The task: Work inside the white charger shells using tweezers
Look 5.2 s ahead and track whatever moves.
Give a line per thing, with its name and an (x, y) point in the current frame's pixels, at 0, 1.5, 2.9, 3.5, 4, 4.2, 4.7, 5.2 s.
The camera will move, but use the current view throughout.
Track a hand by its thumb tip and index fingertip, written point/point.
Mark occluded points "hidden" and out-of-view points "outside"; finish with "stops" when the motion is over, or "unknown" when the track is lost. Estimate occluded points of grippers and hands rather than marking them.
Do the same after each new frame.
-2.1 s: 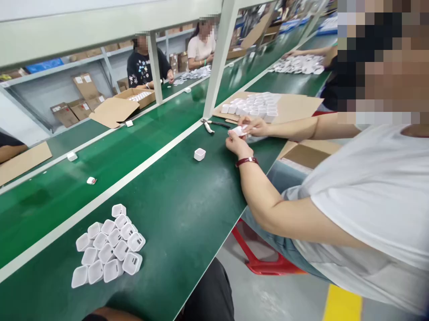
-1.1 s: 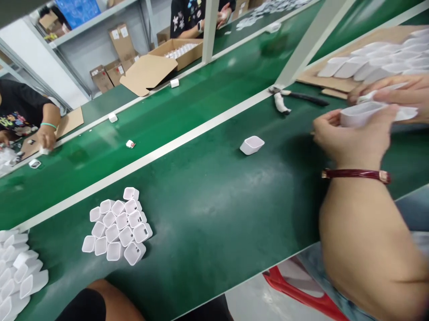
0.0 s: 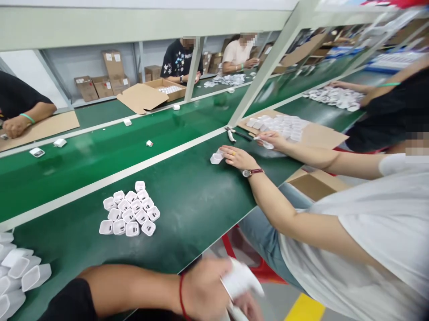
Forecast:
black tweezers: hidden (171, 145) (169, 165) (167, 177) (163, 178) (161, 180) (167, 184) (165, 191)
white charger shell with circuit board: (149, 143) (168, 150) (160, 164) (160, 171) (156, 172) (153, 176) (155, 179) (153, 184)
right hand: (228, 293)/(218, 282) (162, 147)/(166, 150) (156, 166)/(159, 157) (162, 174)/(161, 163) (159, 178)/(156, 163) (156, 180)/(152, 167) (155, 182)/(156, 168) (152, 189)/(155, 173)

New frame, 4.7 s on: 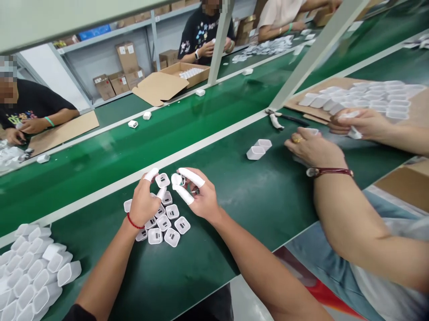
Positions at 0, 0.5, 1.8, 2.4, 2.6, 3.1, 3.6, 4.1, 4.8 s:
black tweezers: (193, 189) (191, 200) (186, 209) (186, 209) (184, 207) (183, 201) (187, 191) hidden hidden
white charger shell with circuit board: (178, 181) (174, 187) (170, 193) (169, 193) (168, 192) (166, 190) (171, 192) (174, 194) (177, 196)
left hand: (158, 189)/(158, 171) (161, 193)/(167, 179) (160, 197)/(166, 186) (159, 197)/(165, 186) (158, 198)/(166, 185) (159, 198)/(165, 186) (165, 195)/(170, 185) (170, 195)/(174, 186) (175, 196)/(178, 187)
right hand: (178, 187)/(179, 170) (175, 195)/(178, 178) (174, 201)/(172, 184) (173, 200)/(171, 186) (173, 199)/(170, 185) (171, 198)/(169, 185) (175, 194)/(170, 178) (171, 198)/(171, 183) (172, 197)/(172, 185)

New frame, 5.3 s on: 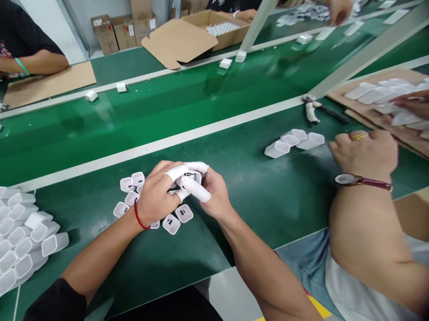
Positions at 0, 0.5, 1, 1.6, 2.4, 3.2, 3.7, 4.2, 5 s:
black tweezers: hidden (229, 176) (220, 180) (220, 179) (212, 184) (205, 196) (208, 193) (210, 191) (183, 186)
white charger shell with circuit board: (190, 180) (165, 160) (171, 164) (172, 166) (167, 163) (166, 160) (166, 159) (167, 159) hidden
left hand: (181, 182)/(191, 170) (178, 169)/(171, 151) (173, 163)/(175, 154) (172, 165)/(174, 155) (169, 167)/(171, 157) (166, 166)/(170, 153) (165, 165)/(168, 150) (166, 163)/(171, 155) unknown
right hand: (179, 182)/(181, 167) (261, 147)/(210, 160) (205, 175)/(204, 167) (206, 174)/(201, 167) (198, 181)/(197, 170) (196, 188)/(192, 179) (197, 187)/(192, 180) (197, 185)/(192, 177) (167, 189)/(174, 177)

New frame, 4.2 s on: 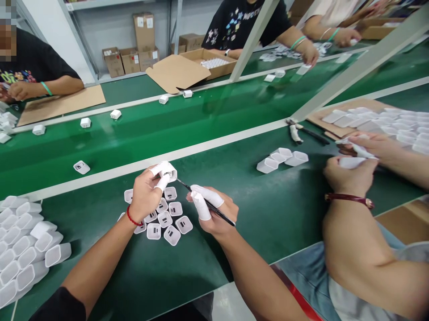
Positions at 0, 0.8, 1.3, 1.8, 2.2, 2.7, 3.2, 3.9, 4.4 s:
black tweezers: (206, 202) (183, 199) (183, 201) (204, 200) (208, 190) (190, 180) (198, 180) (196, 180) (190, 179)
white charger shell with circuit board: (168, 173) hidden hidden (171, 173) (162, 168) hidden hidden (129, 143) (129, 143)
white charger shell with circuit board: (81, 167) (81, 167) (81, 167) (81, 167) (81, 167) (81, 167) (81, 167) (173, 139) (187, 136)
right hand: (195, 197)/(190, 189) (168, 201)/(174, 190) (168, 201)/(173, 188) (193, 196)/(190, 187) (203, 186)/(198, 177) (182, 178)/(183, 171) (191, 178)/(187, 170) (192, 178)/(187, 168) (187, 177)/(185, 168)

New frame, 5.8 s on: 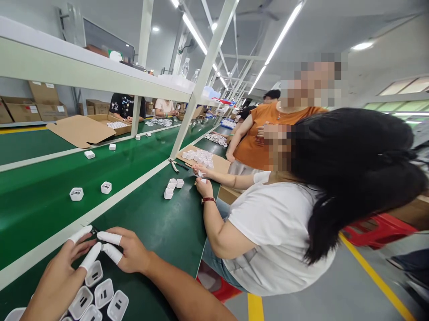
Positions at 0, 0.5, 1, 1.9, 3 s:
black tweezers: (109, 242) (112, 234) (112, 228) (106, 233) (102, 234)
left hand: (82, 263)/(90, 232) (88, 275)/(102, 231) (89, 272)/(113, 246) (84, 292)/(106, 269) unknown
right hand: (104, 250)/(97, 239) (108, 242)/(103, 226) (113, 240)/(106, 226) (112, 244)/(105, 239) (106, 235)/(103, 247)

